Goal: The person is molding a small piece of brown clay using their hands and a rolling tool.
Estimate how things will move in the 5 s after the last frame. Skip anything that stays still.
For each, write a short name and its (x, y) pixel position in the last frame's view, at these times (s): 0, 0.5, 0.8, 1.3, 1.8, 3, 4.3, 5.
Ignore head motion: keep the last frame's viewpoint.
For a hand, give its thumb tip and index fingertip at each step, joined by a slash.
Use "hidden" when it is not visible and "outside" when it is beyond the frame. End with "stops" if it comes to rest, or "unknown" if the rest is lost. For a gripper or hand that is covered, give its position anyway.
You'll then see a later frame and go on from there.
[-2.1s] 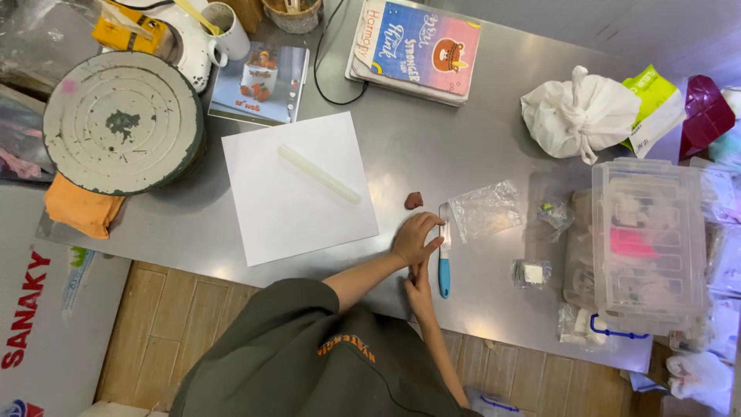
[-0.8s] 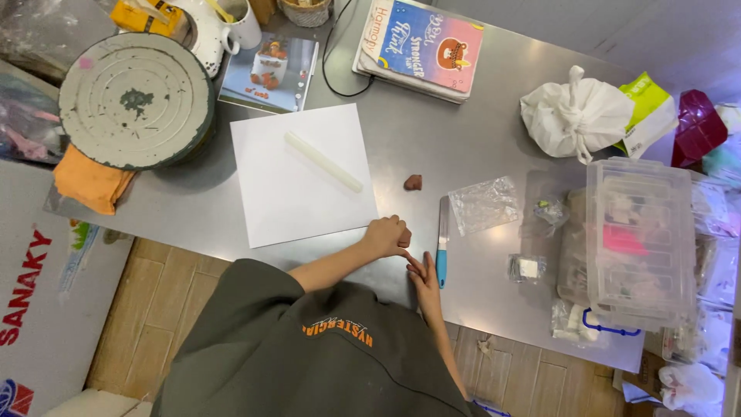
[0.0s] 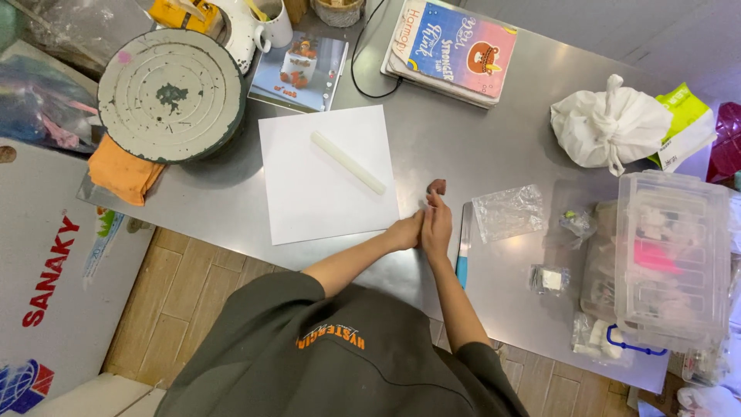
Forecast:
brown clay piece: (411, 214) (403, 198) (393, 193) (408, 233) (423, 228) (425, 229) hidden (419, 230)
left hand: (425, 238)/(423, 223) (362, 229)/(365, 222) (355, 208)/(359, 202) (364, 240)/(369, 234) (373, 267)/(371, 258) (424, 228)/(425, 204) (356, 188)/(355, 175) (345, 266)/(344, 255)
right hand: (433, 207)/(438, 191) (399, 202)/(406, 188) (389, 201)/(398, 184) (428, 196)/(437, 178) (411, 238)/(431, 216) (444, 204)/(448, 194) (432, 180)/(450, 171) (417, 232)/(422, 212)

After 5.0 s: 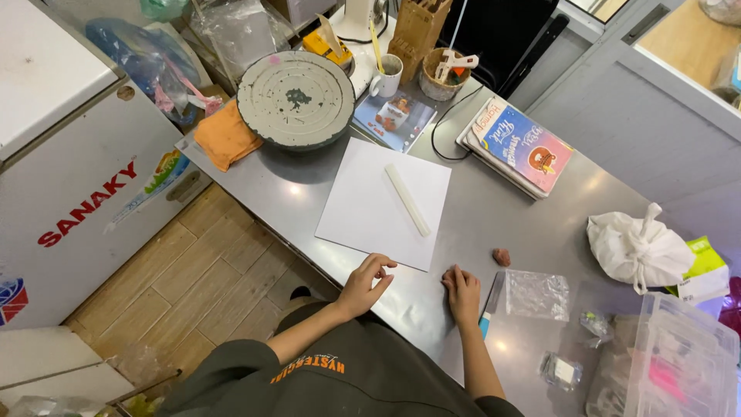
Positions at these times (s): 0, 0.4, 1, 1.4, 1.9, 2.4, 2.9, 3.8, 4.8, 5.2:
brown clay piece: (448, 278) (456, 265) (433, 270) (446, 284) (422, 239) (471, 260) (464, 262) (489, 265) (472, 266) (456, 261)
left hand: (391, 276)/(393, 266) (397, 290)/(399, 283) (432, 290)/(439, 262) (444, 298)/(451, 278) (424, 219)/(416, 244) (473, 269)/(488, 253) (467, 264)/(471, 274) (494, 275)/(505, 248) (467, 276)/(470, 271) (433, 281)/(434, 272)
right hand: (445, 280)/(455, 263) (456, 260)/(460, 253) (437, 263)/(438, 249) (444, 276)/(462, 252) (472, 275)/(479, 256) (456, 283)/(480, 241) (449, 271)/(469, 252) (506, 263)/(492, 264) (500, 271)/(483, 243) (541, 272)/(510, 288)

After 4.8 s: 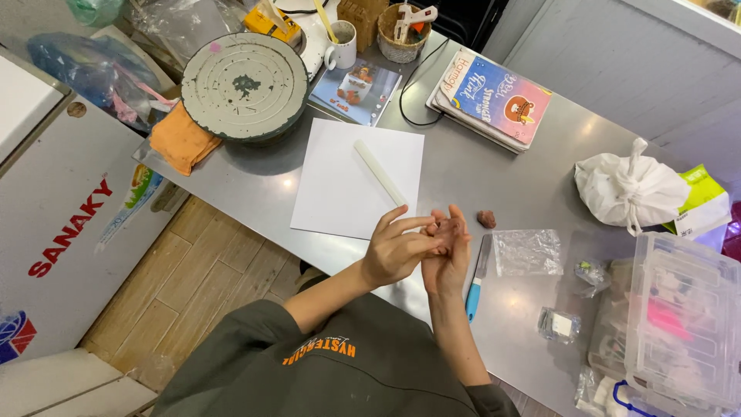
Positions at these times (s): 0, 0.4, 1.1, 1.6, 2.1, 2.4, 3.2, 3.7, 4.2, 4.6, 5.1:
brown clay piece: (441, 235) (425, 232) (399, 228) (397, 231) (396, 234) (395, 236) (408, 246) (414, 247) (419, 247) (380, 230) (434, 269)
left hand: (436, 246)/(436, 242) (403, 257)/(401, 248) (399, 199)/(409, 204) (395, 221)/(436, 224) (408, 235)/(444, 241) (388, 203)/(407, 199) (387, 213)/(427, 221) (425, 254)/(459, 259) (407, 231)/(430, 225) (359, 197)/(373, 226) (386, 236)/(445, 249)
right hand: (473, 236)/(453, 209) (518, 230)/(488, 252) (427, 266)/(418, 247) (405, 251)/(408, 228) (544, 249)/(498, 253) (401, 274)/(406, 228) (403, 255)/(407, 232) (477, 233)/(469, 254) (422, 269)/(432, 237) (428, 278)/(445, 263) (419, 262)/(431, 242)

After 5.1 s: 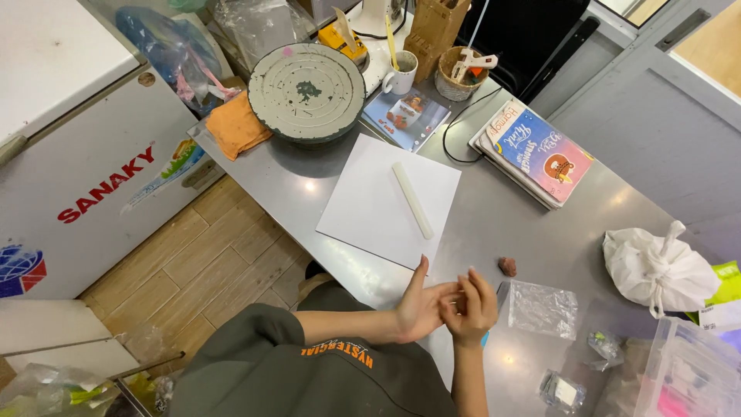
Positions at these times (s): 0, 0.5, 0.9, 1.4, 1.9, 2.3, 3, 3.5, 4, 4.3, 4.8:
brown clay piece: (459, 302) (451, 296) (445, 290) (430, 265) (427, 278) (483, 289) (447, 262) (425, 246) (430, 266) (433, 278) hidden
left hand: (420, 257)/(472, 286) (431, 284)/(481, 301) (437, 266)/(458, 276) (434, 234)/(452, 240) (423, 243)/(431, 260) (440, 266)/(464, 254) (442, 271)/(461, 269) (429, 232)/(442, 230) (403, 227)/(402, 256) (420, 242)/(452, 257) (455, 280)/(488, 304)
right hand: (445, 291)/(461, 275) (523, 280)/(495, 292) (454, 301)/(459, 285) (457, 316)/(465, 295) (428, 313)/(437, 293) (472, 275)/(482, 267) (526, 282)/(508, 308) (420, 302)/(440, 273) (429, 295)/(435, 278) (429, 285)/(437, 264) (537, 298)/(517, 303)

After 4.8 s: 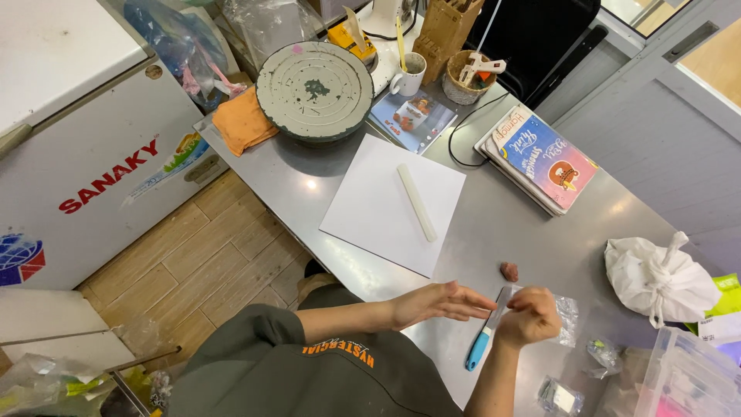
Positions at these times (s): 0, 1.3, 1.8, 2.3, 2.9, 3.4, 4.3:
brown clay piece: hidden hidden (442, 260) (432, 256) (422, 252) (421, 249) (441, 281)
left hand: (456, 278)/(488, 303) (405, 212)/(400, 232) (421, 230)/(458, 243) (452, 285)/(486, 301) (425, 236)/(442, 231) (436, 244)/(436, 251) (419, 241)/(464, 261)
right hand: (537, 297)/(517, 303) (466, 295)/(466, 279) (440, 272)/(455, 249) (544, 299)/(507, 296) (432, 281)/(442, 257) (474, 286)/(469, 277) (446, 265)/(450, 252)

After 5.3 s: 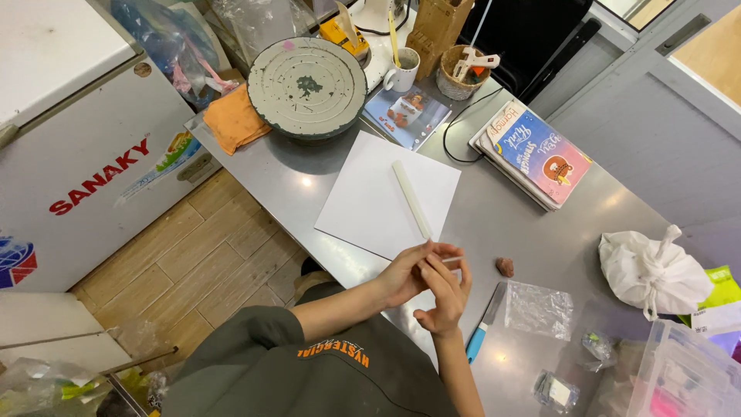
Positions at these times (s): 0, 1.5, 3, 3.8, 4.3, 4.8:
brown clay piece: (424, 269) hidden (463, 268) (428, 308) (425, 276) (423, 243)
left hand: (428, 240)/(452, 249) (426, 264)/(459, 278) (411, 245)/(448, 242) (445, 335)/(464, 275) (435, 269)/(443, 254) (433, 233)/(443, 233)
right hand: (414, 306)/(425, 269) (517, 274)/(501, 297) (450, 260)/(464, 241) (451, 268)/(423, 258) (501, 274)/(471, 288) (490, 303)/(481, 271)

